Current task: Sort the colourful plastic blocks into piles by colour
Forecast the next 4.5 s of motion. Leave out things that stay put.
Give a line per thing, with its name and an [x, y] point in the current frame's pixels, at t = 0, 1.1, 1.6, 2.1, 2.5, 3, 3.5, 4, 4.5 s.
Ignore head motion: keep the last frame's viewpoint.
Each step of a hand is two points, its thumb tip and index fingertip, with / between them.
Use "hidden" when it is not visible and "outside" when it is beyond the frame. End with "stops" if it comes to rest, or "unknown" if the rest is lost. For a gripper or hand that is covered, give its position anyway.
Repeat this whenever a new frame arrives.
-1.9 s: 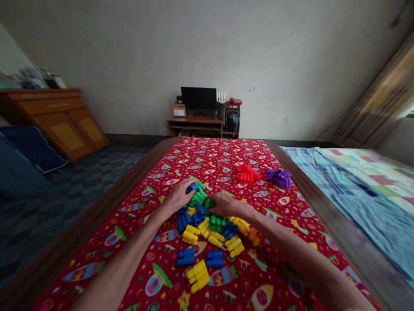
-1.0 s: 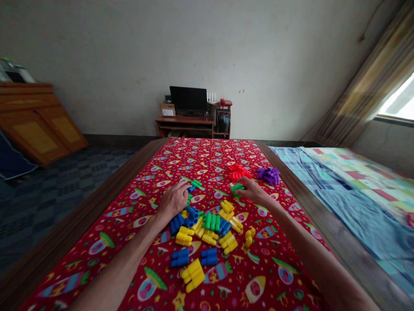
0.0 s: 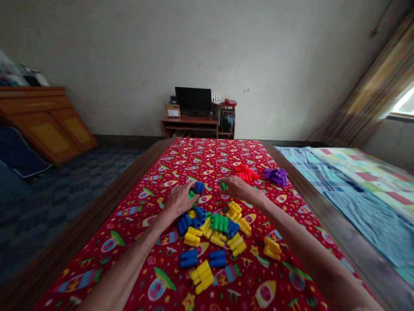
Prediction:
green plastic block: [224, 186] hidden [238, 200] hidden hidden hidden hidden hidden hidden
green plastic block: [192, 193] [198, 192] [207, 195] [226, 204] [249, 192] [257, 193] [257, 193] hidden hidden
green plastic block: hidden [200, 200] [216, 206] [215, 209] [210, 206] [211, 205] [223, 205] [253, 193] [258, 192]
green plastic block: [219, 223] [219, 223] [219, 223] [219, 223] [219, 223] [219, 223] [219, 223] [219, 223] [218, 212]
left hand: [198, 193]/[196, 183] [201, 194]/[203, 185] [216, 197]/[215, 190] [219, 198]/[219, 193] [214, 197]/[215, 190] [216, 197]/[216, 191] [228, 206]/[224, 194] [209, 191]/[213, 192] [220, 220]/[221, 209]
right hand: [222, 193]/[218, 187] [239, 201]/[235, 197] [239, 202]/[245, 208] [239, 200]/[239, 204] [245, 196]/[246, 199] [261, 182]/[270, 195] [224, 214]/[222, 208] [255, 198]/[256, 197] [224, 225]/[219, 212]

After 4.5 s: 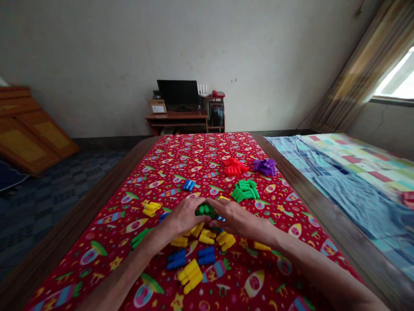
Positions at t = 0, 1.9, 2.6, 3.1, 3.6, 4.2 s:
green plastic block: [206, 210] [208, 205] [230, 184] [231, 182] [230, 184] [236, 186]
left hand: [207, 218]/[209, 207] [210, 211]/[209, 199] [208, 195]/[211, 197] [225, 186]/[234, 179] [225, 188]/[228, 184] [236, 193]/[236, 183]
right hand: [210, 223]/[204, 210] [237, 186]/[231, 191] [237, 189]/[240, 194] [259, 177]/[261, 180] [257, 181]/[252, 175] [245, 188]/[243, 185]

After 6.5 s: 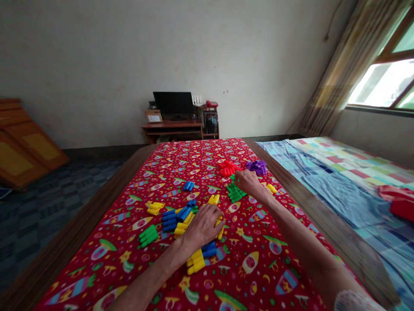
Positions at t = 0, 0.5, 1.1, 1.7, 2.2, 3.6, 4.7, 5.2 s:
yellow plastic block: [213, 200] [214, 199] [252, 172] [268, 184] [268, 184] hidden hidden hidden
yellow plastic block: hidden [204, 208] [200, 201] [207, 201] [231, 188] [268, 182] hidden hidden
yellow plastic block: [220, 229] [220, 229] [220, 229] [220, 229] [220, 229] [218, 227] [245, 182] [263, 183]
yellow plastic block: hidden [215, 216] [215, 216] [215, 216] [215, 216] [215, 216] [209, 210] [216, 214]
left hand: [223, 220]/[222, 218] [207, 208]/[212, 207] [196, 203]/[202, 197] [204, 203]/[206, 197] [216, 208]/[215, 200] [217, 235]/[222, 220] [208, 215]/[209, 209] [212, 220]/[215, 211]
right hand: [237, 180]/[237, 181] [227, 194]/[223, 192] [254, 172]/[249, 171] [263, 172]/[259, 175] [237, 185]/[231, 183] [239, 189]/[238, 183] [239, 193]/[235, 186] [262, 185]/[257, 181]

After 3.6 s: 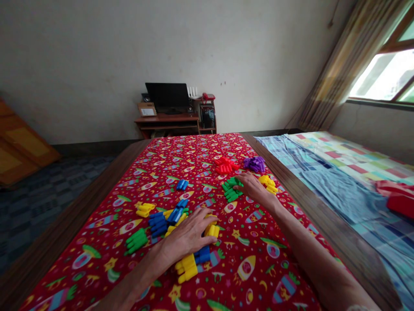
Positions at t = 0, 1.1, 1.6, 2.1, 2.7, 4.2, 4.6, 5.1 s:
yellow plastic block: [212, 231] [241, 181] [261, 182] [264, 183] hidden hidden hidden hidden
yellow plastic block: [211, 218] [203, 212] [211, 215] [212, 205] [271, 176] [268, 182] hidden hidden
yellow plastic block: hidden hidden hidden hidden [182, 225] [192, 221] [204, 214] [272, 172]
blue plastic block: hidden hidden hidden hidden hidden hidden [198, 209] [212, 218]
left hand: [212, 237]/[217, 222] [202, 217]/[204, 210] [206, 221]/[210, 212] [209, 209]/[211, 207] [181, 211]/[187, 199] [188, 226]/[195, 211] [203, 220]/[203, 206] [178, 235]/[185, 223]
right hand: [235, 188]/[234, 182] [236, 193]/[231, 186] [260, 183]/[254, 179] [217, 207]/[213, 206] [274, 178]/[273, 179] [207, 219]/[203, 219] [209, 216]/[207, 216] [273, 171]/[271, 172]

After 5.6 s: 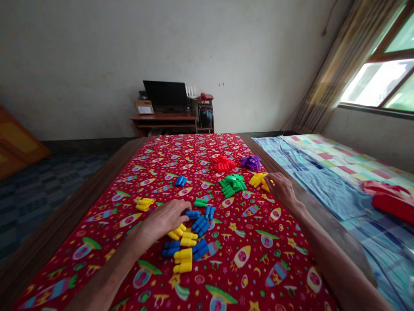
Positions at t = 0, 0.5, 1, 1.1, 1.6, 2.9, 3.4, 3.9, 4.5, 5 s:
blue plastic block: [192, 214] [217, 205] [256, 210] [256, 210] [256, 210] [256, 210] hidden hidden hidden hidden
blue plastic block: [210, 213] [210, 213] [210, 213] [210, 213] [208, 219] [246, 195] [261, 202] [262, 202] hidden hidden
blue plastic block: [201, 226] [201, 226] [201, 226] [201, 226] [201, 226] [230, 216] [257, 213] [259, 214] hidden hidden
blue plastic block: [200, 250] [200, 250] [200, 250] [200, 250] [200, 250] [200, 250] [200, 250] [228, 229] [259, 206] [262, 206]
blue plastic block: [171, 249] [171, 249] [171, 249] [171, 249] [171, 249] [171, 249] [171, 249] [171, 249] [176, 241] [177, 242]
left hand: [185, 216]/[188, 213] [208, 211]/[212, 205] [180, 213]/[187, 204] [181, 211]/[188, 203] [195, 209]/[203, 203] [229, 222]/[233, 202] [247, 224]/[253, 205] [173, 237]/[178, 221] [170, 239]/[176, 226] [181, 222]/[187, 206]
right hand: [266, 179]/[265, 181] [221, 209]/[218, 209] [256, 205]/[266, 213] [260, 201]/[268, 208] [212, 222]/[206, 220] [250, 202]/[243, 195] [262, 193]/[258, 192] unknown

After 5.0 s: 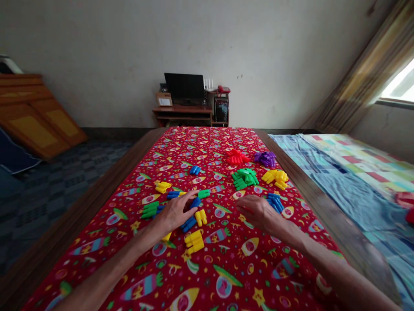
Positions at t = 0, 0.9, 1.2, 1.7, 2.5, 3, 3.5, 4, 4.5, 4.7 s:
blue plastic block: [189, 224] [236, 191] [260, 198] [264, 197] hidden hidden hidden hidden hidden hidden
blue plastic block: [173, 195] [172, 198] [173, 199] [196, 206] [204, 215] [256, 206] [265, 205] hidden hidden hidden
yellow plastic block: [184, 196] [184, 195] [183, 195] [187, 198] [196, 204] stops
blue plastic block: [195, 170] [195, 170] [195, 170] [195, 170] [195, 170] [195, 170] [209, 178] [225, 187] [257, 181] [261, 189]
left hand: [193, 206]/[199, 193] [179, 198]/[178, 194] [179, 200]/[178, 196] [206, 207]/[206, 195] [213, 218]/[216, 207] [257, 214]/[263, 197] [209, 173]/[214, 168] [229, 189]/[223, 175] [213, 201]/[218, 199] [194, 207]/[201, 204]
right hand: [240, 209]/[237, 213] [234, 196]/[230, 194] [263, 198]/[259, 198] [212, 224]/[201, 210] [267, 191]/[269, 194] [269, 181]/[268, 184] [267, 179]/[265, 183] [235, 197]/[223, 187] [255, 184]/[251, 183] [259, 191]/[256, 190]

